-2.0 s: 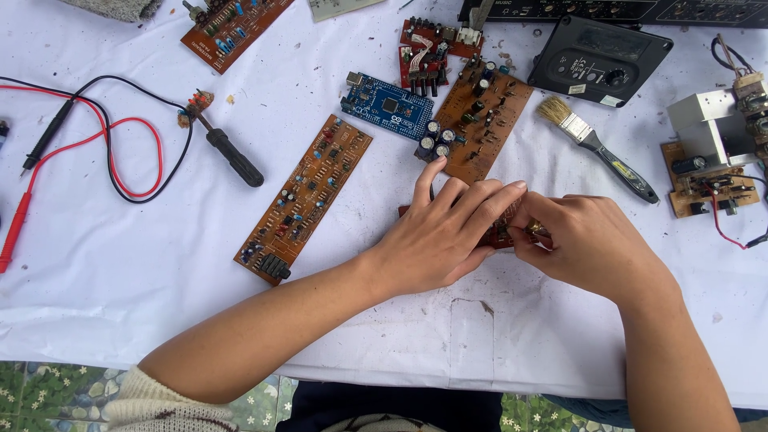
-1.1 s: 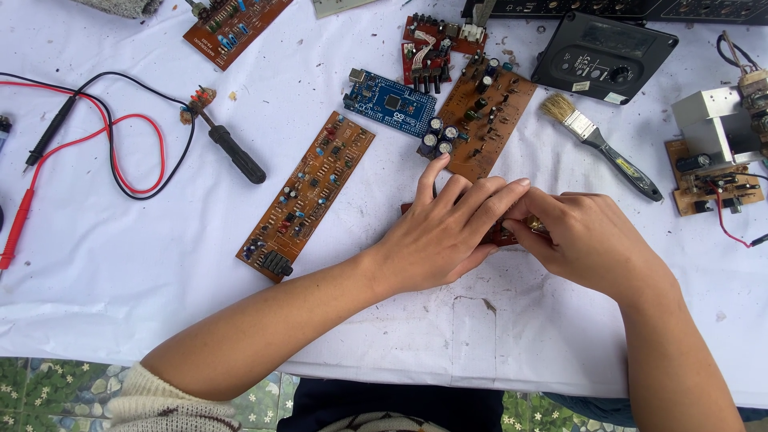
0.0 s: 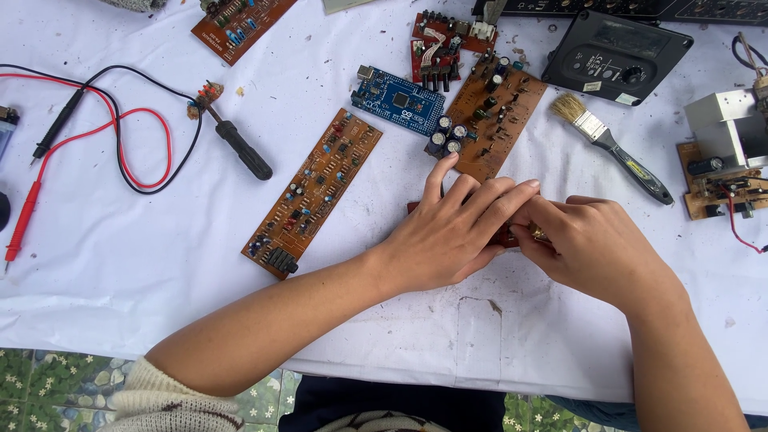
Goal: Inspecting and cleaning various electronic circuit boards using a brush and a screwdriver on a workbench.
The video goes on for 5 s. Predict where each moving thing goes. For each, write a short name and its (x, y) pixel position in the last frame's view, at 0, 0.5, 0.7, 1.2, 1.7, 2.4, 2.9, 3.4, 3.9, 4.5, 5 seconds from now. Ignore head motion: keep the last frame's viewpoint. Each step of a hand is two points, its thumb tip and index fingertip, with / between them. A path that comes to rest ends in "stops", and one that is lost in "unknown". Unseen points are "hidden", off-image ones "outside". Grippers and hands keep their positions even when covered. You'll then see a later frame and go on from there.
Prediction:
clear tester screwdriver with brass cap: (540, 235) (544, 234) (555, 232) (534, 238) (522, 243) (522, 242) (524, 242) (521, 243) (521, 243) (525, 240) (527, 233)
right hand: (522, 227)/(533, 226) (531, 233)/(539, 232) (538, 234)/(540, 230) (528, 225)/(532, 217) (520, 237)/(530, 217) (520, 234)/(528, 214) (516, 231)/(530, 218) (520, 232)/(528, 215) (518, 236)/(525, 210) (520, 229)/(534, 224) (520, 220)/(529, 209)

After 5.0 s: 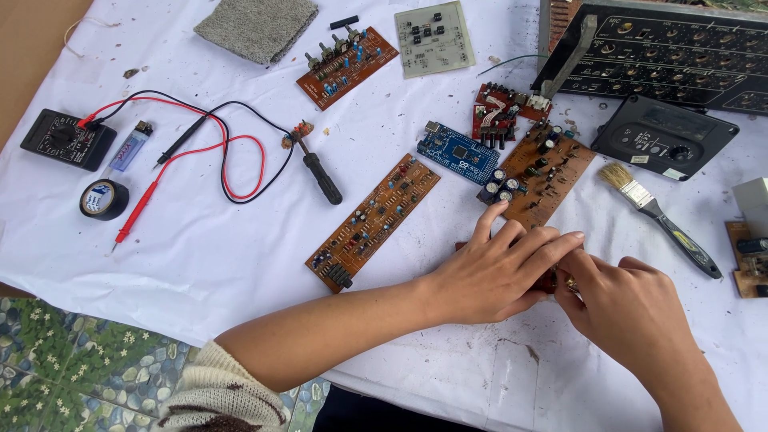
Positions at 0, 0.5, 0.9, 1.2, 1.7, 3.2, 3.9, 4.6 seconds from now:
clear tester screwdriver with brass cap: (572, 287) (575, 287) (577, 286) (588, 276) (584, 276) (595, 278) (588, 279) (594, 276)
right hand: (566, 273)/(575, 264) (567, 274)/(575, 266) (574, 281)/(578, 280) (581, 269)/(585, 273) (585, 279)/(579, 278) (583, 281)/(581, 279) (573, 276)/(571, 277) (572, 270)/(584, 272)

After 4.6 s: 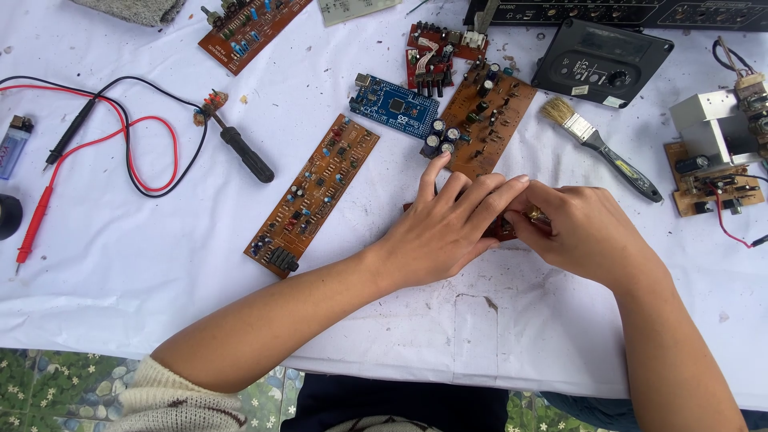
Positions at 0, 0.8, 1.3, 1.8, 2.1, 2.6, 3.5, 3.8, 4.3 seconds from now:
clear tester screwdriver with brass cap: (539, 217) (530, 223) (535, 218) (533, 222) (530, 224) (531, 219) (537, 217) (539, 217) (556, 216)
right hand: (518, 214)/(529, 215) (512, 226)/(517, 227) (520, 217)/(528, 217) (517, 228)/(524, 225) (517, 226)/(525, 227) (514, 217)/(526, 219) (524, 222)/(536, 222) (519, 223)/(536, 224) (536, 220)/(523, 206)

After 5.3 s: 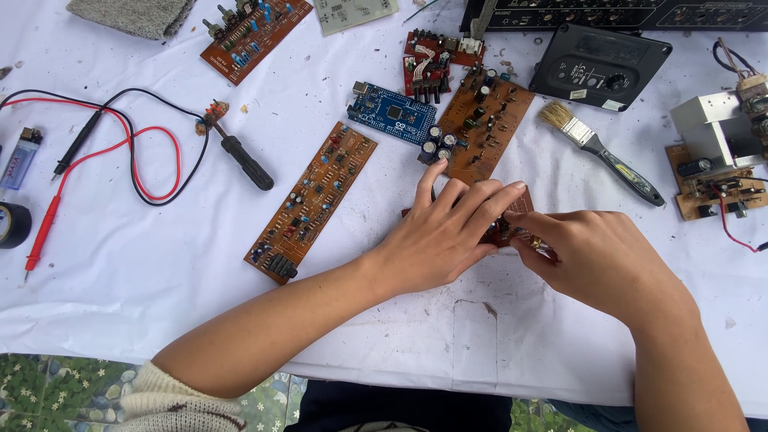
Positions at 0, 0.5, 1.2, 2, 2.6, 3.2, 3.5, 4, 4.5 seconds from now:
clear tester screwdriver with brass cap: (542, 247) (567, 232) (567, 229) (566, 201) (746, 196) (695, 139) (671, 114) (656, 206) (631, 209)
right hand: (522, 245)/(512, 224) (537, 230)/(518, 215) (534, 232)/(522, 222) (532, 201)/(540, 208) (724, 128)/(707, 162) outside (650, 116)/(633, 119) (711, 189)/(665, 185) (664, 177)/(664, 183)

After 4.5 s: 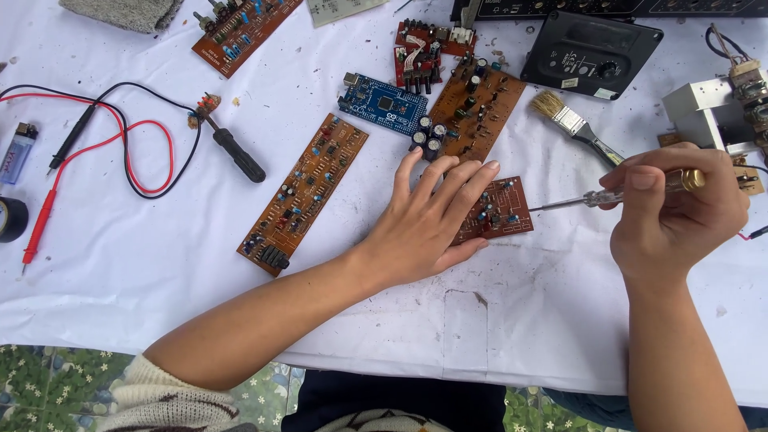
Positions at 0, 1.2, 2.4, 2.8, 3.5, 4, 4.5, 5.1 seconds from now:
dark red circuit board with knob shafts: (484, 216) (464, 215) (459, 217) stops
clear tester screwdriver with brass cap: (616, 196) (657, 172) (578, 200) (525, 212) (528, 200) (534, 195) (532, 190) (544, 188)
left hand: (489, 241)/(491, 166) (447, 250)/(434, 150) (436, 247)/(439, 160) stops
right hand: (647, 163)/(649, 170) (628, 156)/(629, 166) (532, 217)/(530, 193) (490, 232)/(491, 210) (488, 224)/(495, 192) (490, 225)/(502, 178) (485, 218)/(498, 176) (494, 219)/(512, 175)

